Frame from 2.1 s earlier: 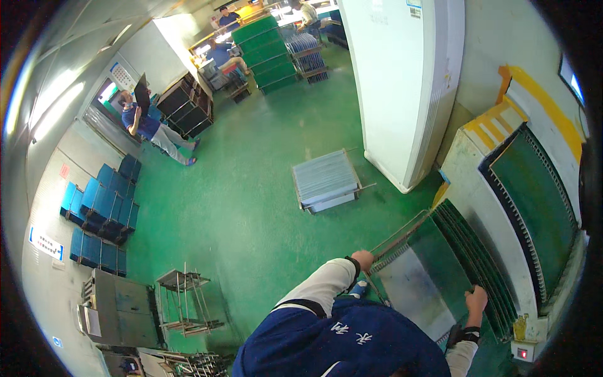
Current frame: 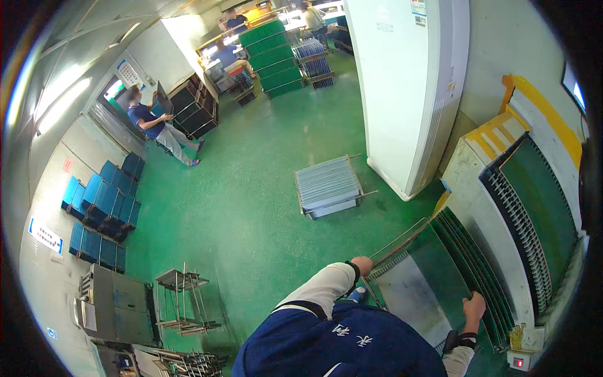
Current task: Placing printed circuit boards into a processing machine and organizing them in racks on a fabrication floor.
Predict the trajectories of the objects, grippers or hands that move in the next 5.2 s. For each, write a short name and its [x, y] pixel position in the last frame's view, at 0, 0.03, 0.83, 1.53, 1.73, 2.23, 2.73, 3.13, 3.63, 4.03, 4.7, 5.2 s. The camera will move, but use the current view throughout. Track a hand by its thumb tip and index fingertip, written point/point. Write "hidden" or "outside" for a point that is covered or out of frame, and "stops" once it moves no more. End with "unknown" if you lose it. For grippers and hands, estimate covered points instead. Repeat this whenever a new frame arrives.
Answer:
green printed circuit board: [441, 273] [441, 273] [441, 273] [441, 273] [440, 272] [441, 272] [441, 272] [441, 273] [441, 273] [441, 272] [440, 277] [472, 270]
right hand: [465, 301]/[475, 294] [465, 301]/[475, 294] [466, 301]/[474, 294] [466, 301]/[476, 293] [466, 300]/[476, 292] [467, 301]/[476, 293] [466, 301]/[475, 294] [466, 300]/[475, 293] [466, 300]/[475, 293] [467, 300]/[476, 293] [463, 302]/[469, 301] [505, 312]/[511, 310]

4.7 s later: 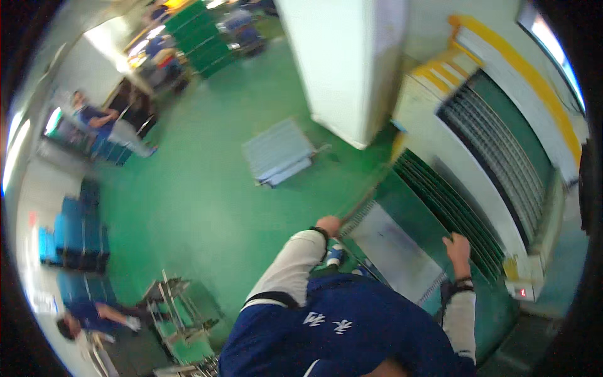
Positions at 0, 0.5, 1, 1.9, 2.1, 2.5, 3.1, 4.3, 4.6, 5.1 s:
green printed circuit board: [415, 221] [458, 211] [531, 185] [519, 168] [517, 162] [522, 163] [522, 164] [520, 147] stops
green printed circuit board: hidden hidden [429, 226] [429, 226] [429, 226] [429, 226] [429, 226] [429, 226] [426, 229] [422, 213]
left hand: [335, 233]/[334, 228] [327, 231]/[327, 227] [327, 232]/[326, 227] [326, 231]/[323, 226] [325, 232]/[322, 228] [323, 232]/[322, 228] [322, 232]/[320, 228] [323, 231]/[322, 228] [325, 231]/[324, 227] [328, 233]/[328, 229]
right hand: [445, 241]/[452, 239] [494, 246]/[500, 243] [519, 250]/[525, 240] [493, 200]/[493, 200] [491, 196]/[490, 196] [493, 193]/[486, 195] [495, 190]/[487, 192] [455, 223]/[456, 222] [448, 227]/[452, 225] [445, 234]/[452, 233]

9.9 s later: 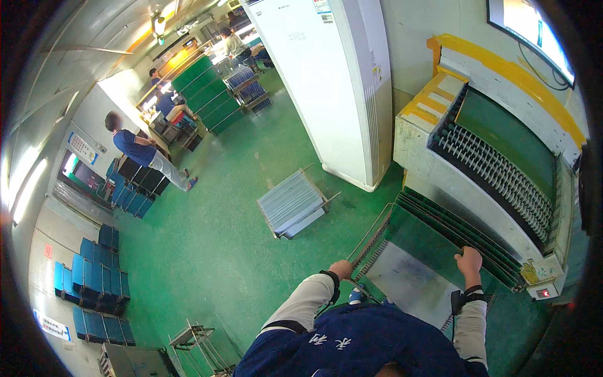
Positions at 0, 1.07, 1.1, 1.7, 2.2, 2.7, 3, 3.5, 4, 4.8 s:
green printed circuit board: [434, 242] [434, 242] [434, 242] [434, 242] [434, 242] [434, 242] [434, 242] [432, 243] [439, 243] [516, 185]
right hand: [457, 257]/[464, 252] [457, 257]/[464, 252] [457, 257]/[464, 252] [457, 257]/[464, 253] [457, 258]/[464, 251] [457, 258]/[465, 252] [457, 257]/[465, 253] [456, 260]/[463, 255] [473, 258]/[480, 252] [525, 262]/[529, 251]

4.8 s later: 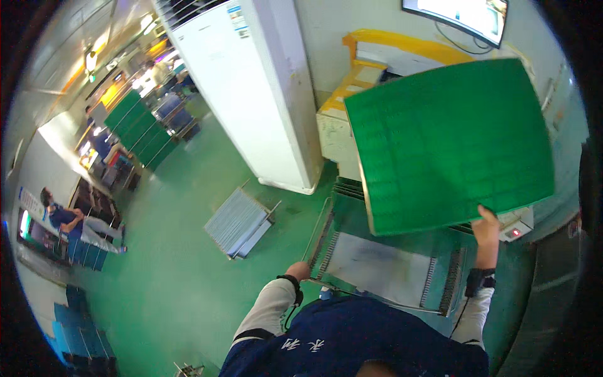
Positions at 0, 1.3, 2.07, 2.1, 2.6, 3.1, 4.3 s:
green printed circuit board: [448, 143] [449, 130] [453, 123] [453, 123] [453, 121] [454, 117] [462, 100]
right hand: [480, 208]/[481, 198] [440, 167]/[439, 167] [437, 164]/[431, 167] [437, 163]/[432, 167] [437, 160]/[430, 164] [436, 162]/[439, 155] [412, 201]/[414, 193]

